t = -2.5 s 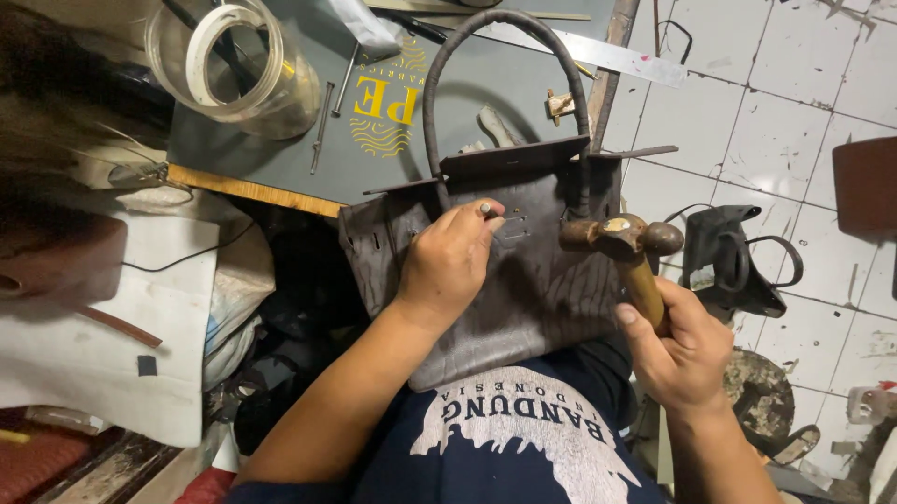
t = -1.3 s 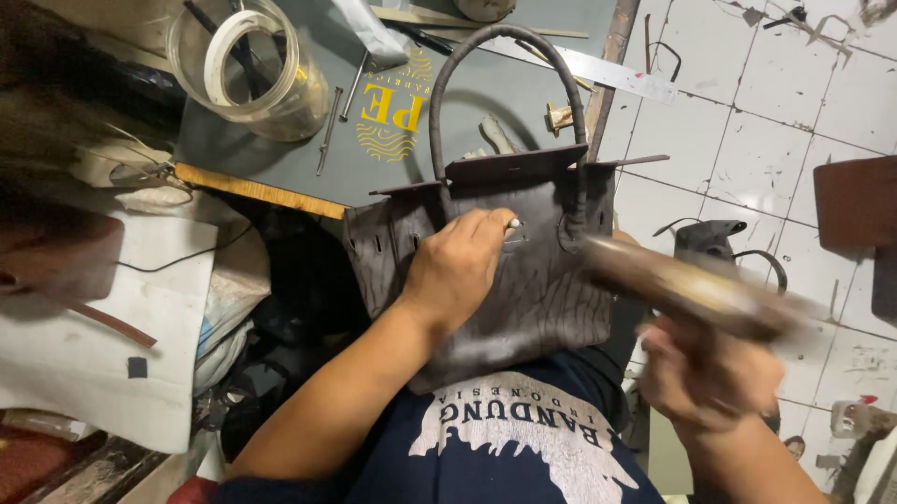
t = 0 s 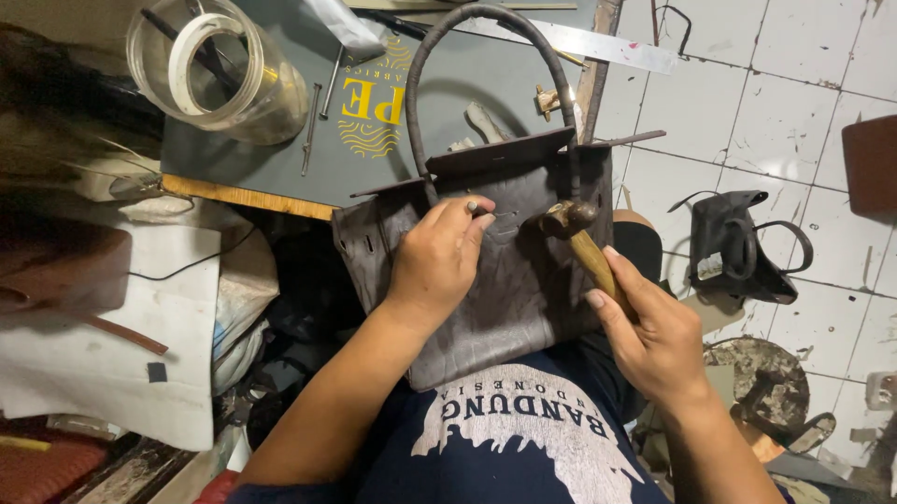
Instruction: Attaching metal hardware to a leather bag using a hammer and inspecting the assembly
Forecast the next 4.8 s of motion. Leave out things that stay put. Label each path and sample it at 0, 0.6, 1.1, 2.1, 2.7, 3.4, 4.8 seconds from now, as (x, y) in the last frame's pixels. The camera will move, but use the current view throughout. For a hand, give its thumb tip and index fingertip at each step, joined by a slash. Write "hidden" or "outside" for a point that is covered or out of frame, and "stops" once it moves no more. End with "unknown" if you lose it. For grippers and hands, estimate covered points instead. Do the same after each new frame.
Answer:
wooden-handled ball-peen hammer: (589, 253) (559, 240) (575, 234) (578, 257) (579, 257) (586, 262) (587, 262)
thin steel hole punch: (474, 209) hidden hidden (503, 196) (449, 232) (467, 218) (475, 220)
left hand: (488, 215)/(489, 208) (491, 226)/(496, 210) (489, 223)/(494, 210) (518, 206)/(519, 199) (464, 237)/(472, 223) (482, 223)/(489, 216) (488, 226)/(492, 221)

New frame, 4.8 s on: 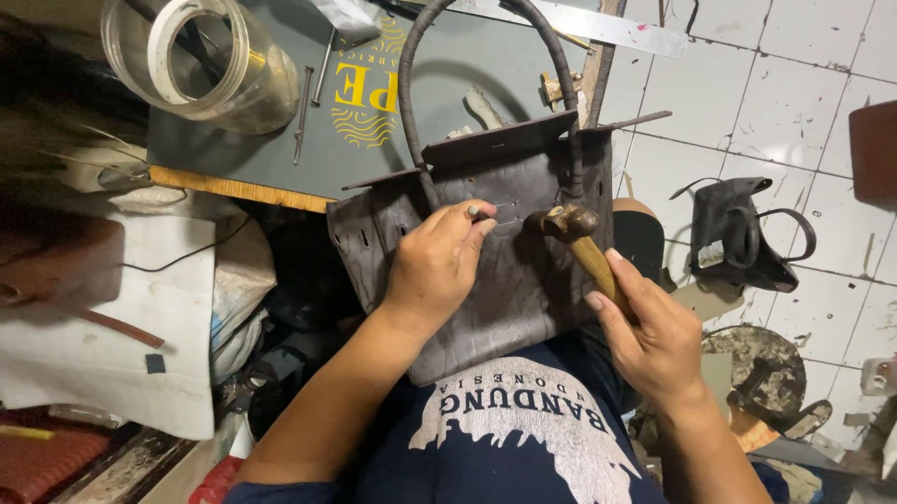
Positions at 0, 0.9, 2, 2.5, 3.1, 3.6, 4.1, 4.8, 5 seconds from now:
wooden-handled ball-peen hammer: (590, 256) (594, 273) (634, 247) (761, 100) outside outside outside stops
thin steel hole punch: (475, 213) hidden (425, 215) (279, 203) (310, 156) (327, 150) (328, 157) (324, 163) (324, 163)
gold metal turn-lock clasp: (558, 88) (558, 88) (558, 88) (558, 88) (558, 88) (558, 88) (568, 83) (545, 278) (541, 297)
left hand: (489, 219)/(493, 214) (492, 232)/(497, 221) (438, 216)/(448, 210) (299, 216)/(293, 209) (321, 175)/(299, 166) (322, 166)/(301, 158) (322, 169)/(307, 169) (537, 330)/(516, 264) (534, 306)/(528, 299)
right hand: (594, 292)/(607, 251) (609, 312)/(646, 271) (638, 286)/(659, 247) (760, 168)/(767, 115) outside outside (591, 87)/(582, 72) (562, 301)/(573, 285) (547, 311)/(560, 289)

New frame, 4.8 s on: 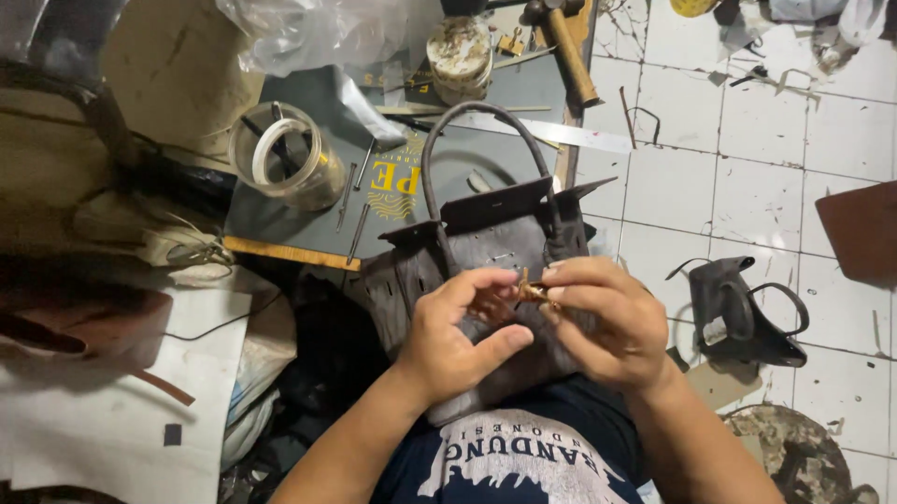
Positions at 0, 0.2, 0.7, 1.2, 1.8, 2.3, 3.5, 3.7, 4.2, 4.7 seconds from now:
gold metal turn-lock clasp: (528, 290) (529, 312) (523, 325) (516, 333) (518, 336) (525, 356) (520, 347) (519, 354) stops
left hand: (525, 329)/(507, 283) (524, 319)/(520, 315) (516, 333)/(510, 304) (511, 345)/(504, 305) (513, 353)/(503, 303) (511, 345)/(527, 326) (507, 367)/(521, 313) (511, 366)/(522, 326) (523, 370)/(522, 325) (518, 368)/(523, 331)
right hand: (544, 312)/(549, 295) (536, 327)/(543, 306) (536, 325)/(527, 326) (531, 334)/(527, 327) (532, 336)/(530, 337) (528, 347)/(532, 357) (529, 345)/(532, 355) (527, 350)/(528, 361) (531, 350)/(532, 360) (533, 350)/(539, 360)

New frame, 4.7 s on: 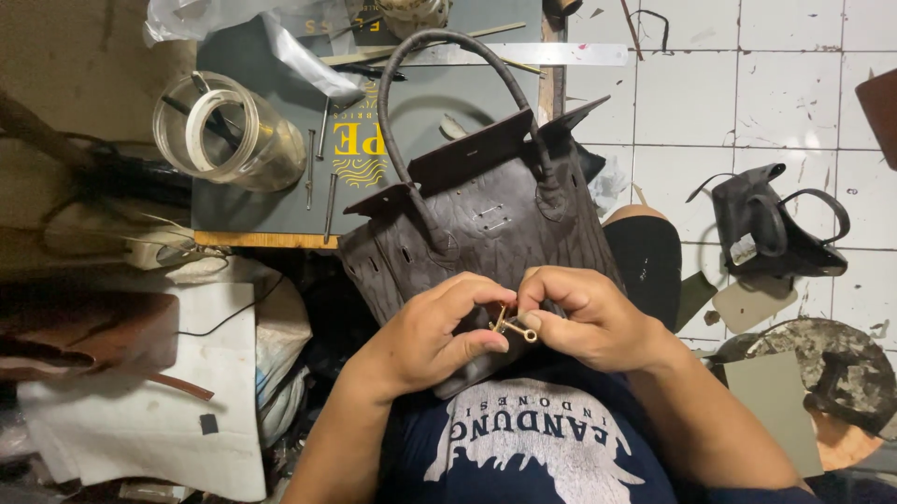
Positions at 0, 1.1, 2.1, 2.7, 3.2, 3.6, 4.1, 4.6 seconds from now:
gold metal turn-lock clasp: (509, 323) (511, 317) (509, 312) (510, 295) (515, 299) (518, 306) (485, 317) (470, 294)
left hand: (506, 340)/(509, 297) (513, 338)/(515, 295) (520, 333)/(507, 283) (508, 297)/(508, 279) (502, 277)/(505, 297) (507, 287)/(507, 304) (472, 306)/(476, 314) (451, 286)/(477, 268)
right hand: (523, 316)/(532, 325) (530, 317)/(545, 327) (523, 310)/(521, 290) (516, 300)/(517, 316) (527, 299)/(526, 296) (531, 294)/(531, 298) (635, 236)/(615, 252) (538, 303)/(526, 281)

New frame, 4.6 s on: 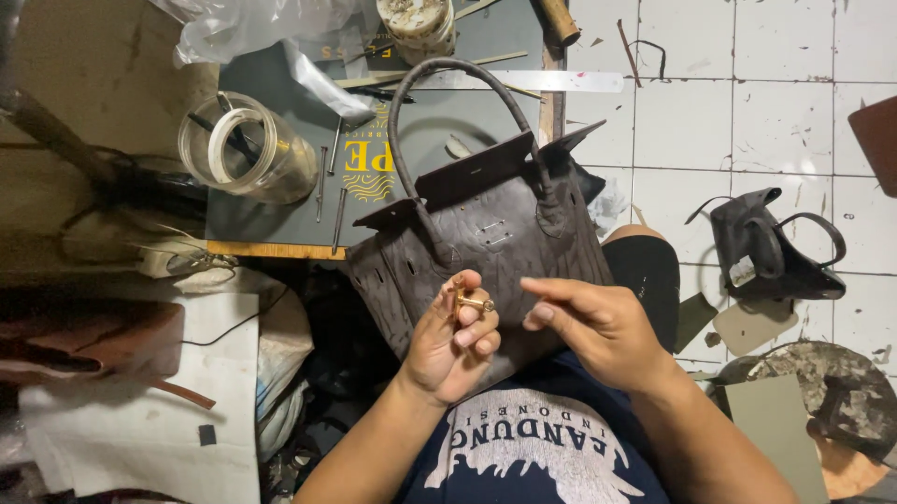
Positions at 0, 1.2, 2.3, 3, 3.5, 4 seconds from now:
gold metal turn-lock clasp: (469, 302) (499, 301) (503, 314) (510, 306) (508, 309) (504, 315)
left hand: (451, 295)/(477, 277) (486, 326)/(486, 285) (492, 316)/(495, 307) (503, 323)/(503, 309) (497, 336)/(503, 316) (489, 324)/(497, 321)
right hand: (535, 311)/(523, 290) (512, 305)/(510, 295) (525, 312)/(516, 306) (529, 310)/(522, 312) (527, 319)/(524, 314) (516, 333)/(515, 323)

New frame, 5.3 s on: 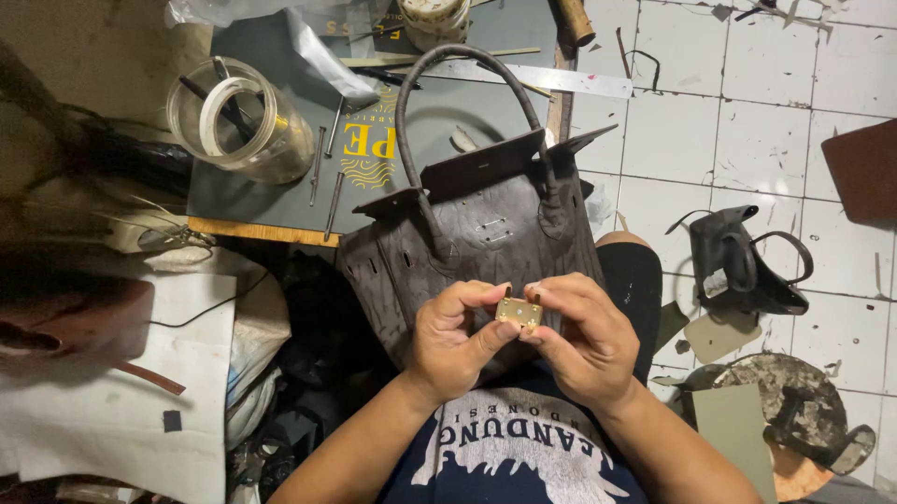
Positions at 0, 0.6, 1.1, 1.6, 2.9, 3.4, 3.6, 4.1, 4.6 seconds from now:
left hand: (516, 325)/(504, 295) (517, 321)/(506, 291) (507, 311)/(514, 311) (504, 320)/(506, 313) (509, 320)/(500, 301) (528, 339)/(514, 306) (530, 343)/(516, 311) (530, 337)/(529, 320) (535, 343)/(531, 314)
right hand: (525, 331)/(537, 293) (526, 315)/(527, 289) (529, 324)/(517, 304) (520, 337)/(517, 320) (530, 310)/(525, 322) (538, 315)/(540, 332) (536, 320)/(541, 339) (540, 320)/(542, 338) (542, 314)/(540, 332)

